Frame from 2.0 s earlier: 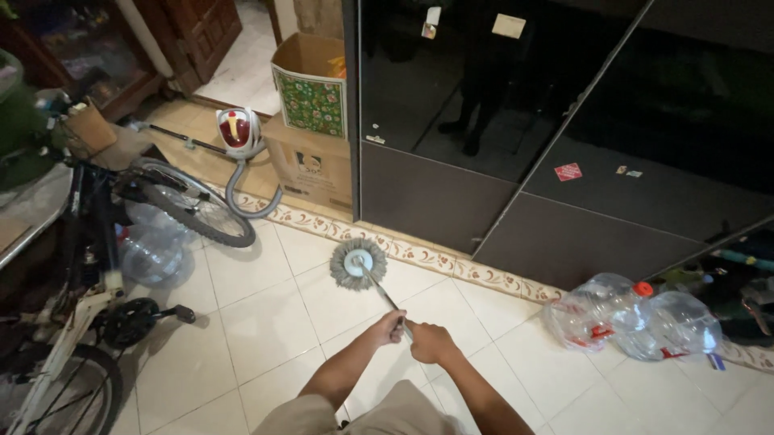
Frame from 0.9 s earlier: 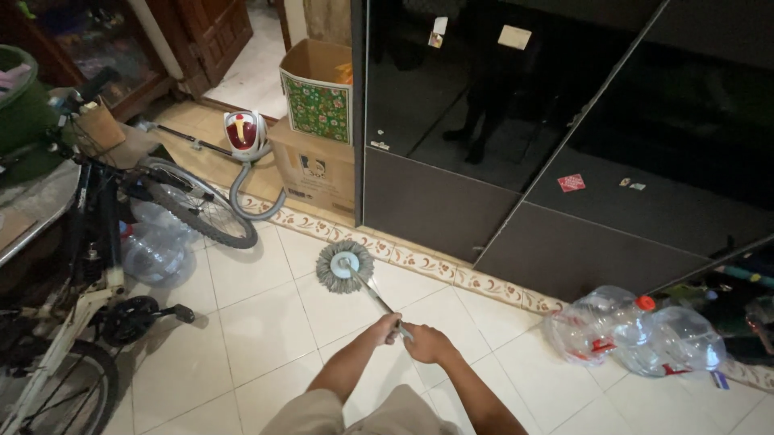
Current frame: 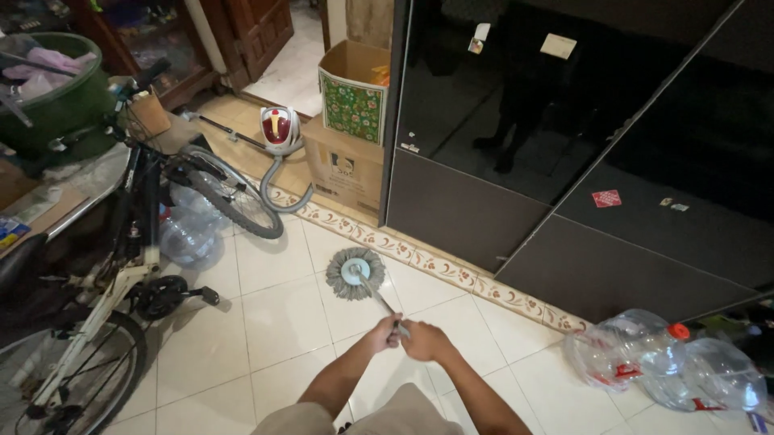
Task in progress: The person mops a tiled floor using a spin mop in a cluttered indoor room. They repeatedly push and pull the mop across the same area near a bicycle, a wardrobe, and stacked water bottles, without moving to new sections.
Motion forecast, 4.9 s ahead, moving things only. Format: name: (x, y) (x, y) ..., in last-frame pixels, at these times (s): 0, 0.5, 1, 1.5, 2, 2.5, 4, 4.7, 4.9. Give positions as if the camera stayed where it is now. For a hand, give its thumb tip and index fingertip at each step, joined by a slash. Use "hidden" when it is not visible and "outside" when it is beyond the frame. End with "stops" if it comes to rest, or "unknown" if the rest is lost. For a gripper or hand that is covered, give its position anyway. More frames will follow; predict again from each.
spin mop with gray round head: (368, 288) (364, 290) (351, 288) (341, 292) (341, 304) (344, 315) (279, 318) (254, 332) (253, 347)
left hand: (405, 309)/(400, 321) (403, 315)/(394, 324) (393, 307)/(386, 314) (380, 309)/(380, 320) (380, 324)/(374, 333) (388, 329)/(392, 346) (336, 325)/(342, 332) (308, 334)/(309, 345) (306, 349)/(307, 364)
right hand: (401, 335)/(399, 325) (406, 339)/(404, 331) (395, 330)/(392, 324) (379, 341)/(376, 324) (385, 345)/(370, 329) (401, 361)/(393, 351) (344, 349)/(337, 332) (312, 362)/(311, 361) (315, 383)/(315, 378)

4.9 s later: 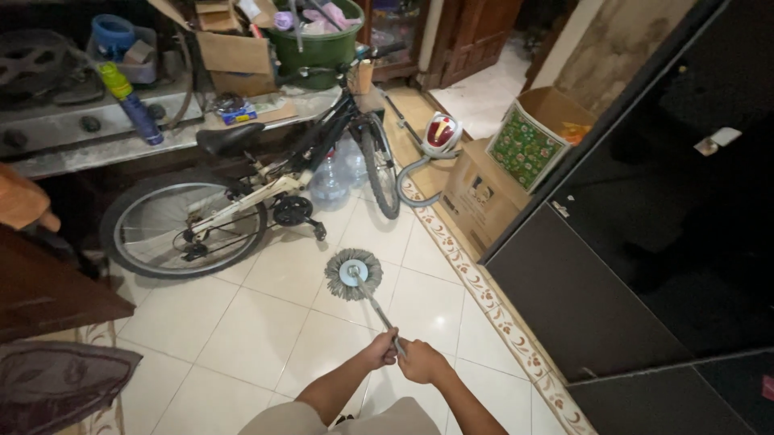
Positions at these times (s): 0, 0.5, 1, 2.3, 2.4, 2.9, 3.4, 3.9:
spin mop with gray round head: (368, 294) (355, 289) (340, 284) (330, 285) (329, 285) (323, 289) (322, 293) (303, 305)
left hand: (400, 324)/(394, 337) (395, 316)/(390, 329) (378, 312)/(373, 323) (369, 293)/(368, 312) (365, 298)/(363, 314) (366, 298)/(365, 313) (368, 302)/(371, 315) (339, 311)/(346, 324)
right hand: (401, 356)/(401, 352) (393, 348)/(394, 341) (376, 339)/(380, 340) (378, 325)/(379, 318) (377, 326)/(375, 321) (382, 323)/(380, 319) (387, 326)/(376, 318) (353, 338)/(351, 331)

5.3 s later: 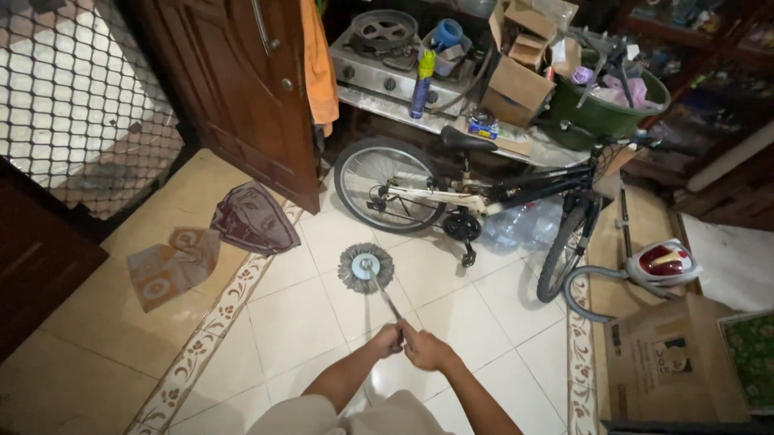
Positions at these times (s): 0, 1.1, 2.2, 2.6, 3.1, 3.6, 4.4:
spin mop with gray round head: (379, 286) (335, 278) (343, 257) (346, 250) (342, 249) (319, 244) (310, 244)
left hand: (404, 325)/(405, 328) (369, 307)/(366, 320) (372, 283)/(369, 293) (368, 278)/(370, 291) (369, 273)/(369, 288) (348, 267)/(346, 277) (343, 279)/(340, 285)
right hand: (404, 345)/(395, 322) (359, 335)/(354, 312) (371, 300)/(372, 293) (368, 298)/(364, 290) (370, 293)/(370, 284) (340, 281)/(342, 273) (329, 292)/(329, 284)

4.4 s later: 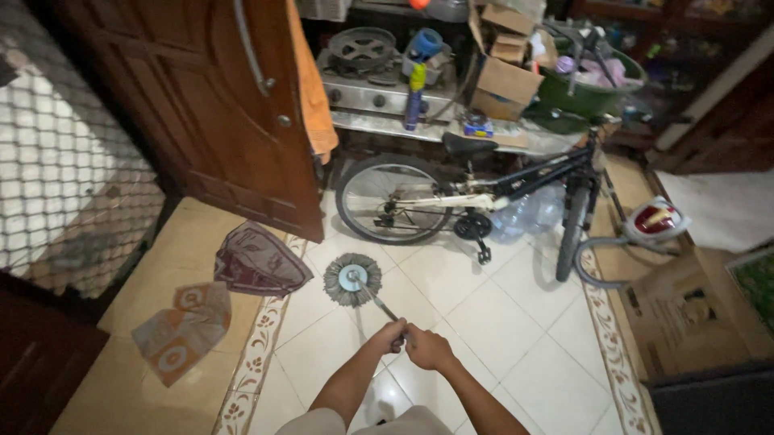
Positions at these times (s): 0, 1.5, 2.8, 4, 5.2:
spin mop with gray round head: (368, 292) (487, 316) (572, 334) (618, 343) outside
left hand: (406, 320)/(405, 328) (526, 369)/(517, 371) (609, 397)/(598, 405) (639, 432)/(628, 425) outside
right hand: (410, 343)/(403, 332) (539, 391)/(528, 379) (612, 415)/(605, 400) outside/(643, 424) outside

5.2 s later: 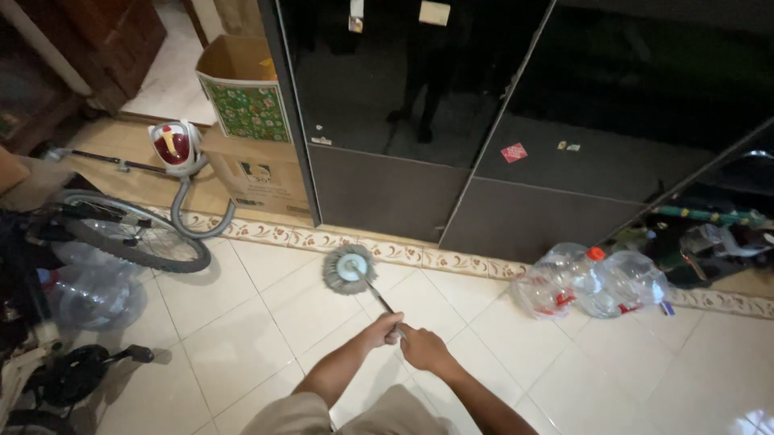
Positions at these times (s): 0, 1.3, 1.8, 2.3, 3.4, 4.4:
spin mop with gray round head: (366, 285) (387, 279) (364, 289) (352, 287) (318, 290) (302, 309)
left hand: (409, 311)/(399, 322) (419, 310)/(416, 316) (404, 321)/(403, 330) (389, 323)/(391, 328) (367, 312)/(374, 312) (345, 320)/(350, 328)
right hand: (401, 339)/(396, 325) (422, 326)/(417, 322) (404, 341)/(401, 335) (390, 341)/(388, 327) (359, 328)/(358, 319) (342, 330)/(347, 335)

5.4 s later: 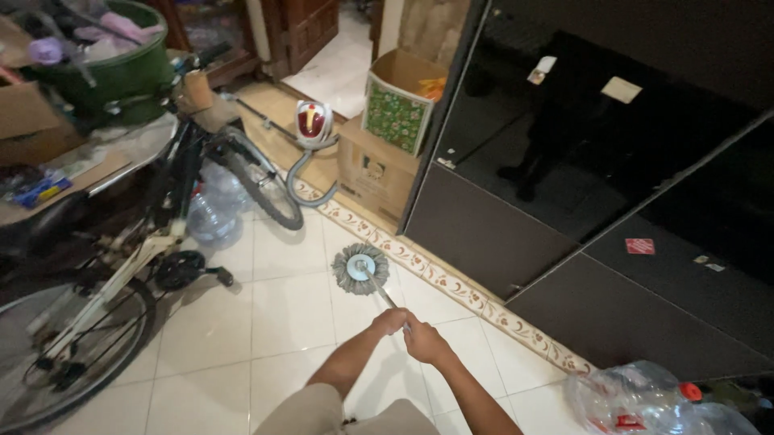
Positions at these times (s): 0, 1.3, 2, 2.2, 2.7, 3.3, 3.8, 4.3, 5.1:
spin mop with gray round head: (374, 283) (364, 288) (360, 290) (353, 282) (350, 284) (349, 286) (332, 299) (300, 326) (261, 350)
left hand: (406, 320)/(411, 322) (405, 298)/(410, 305) (405, 311)/(405, 319) (398, 303)/(403, 312) (393, 299)/(398, 304) (394, 301)/(397, 306) (378, 315)/(383, 319) (352, 339)/(360, 336) (323, 352)/(323, 355)
right hand: (406, 330)/(401, 318) (412, 311)/(402, 306) (415, 315)/(408, 315) (408, 308)/(397, 305) (410, 305)/(405, 307) (410, 309)/(400, 306) (393, 326)/(382, 319) (364, 345)/(351, 339) (331, 372)/(320, 370)

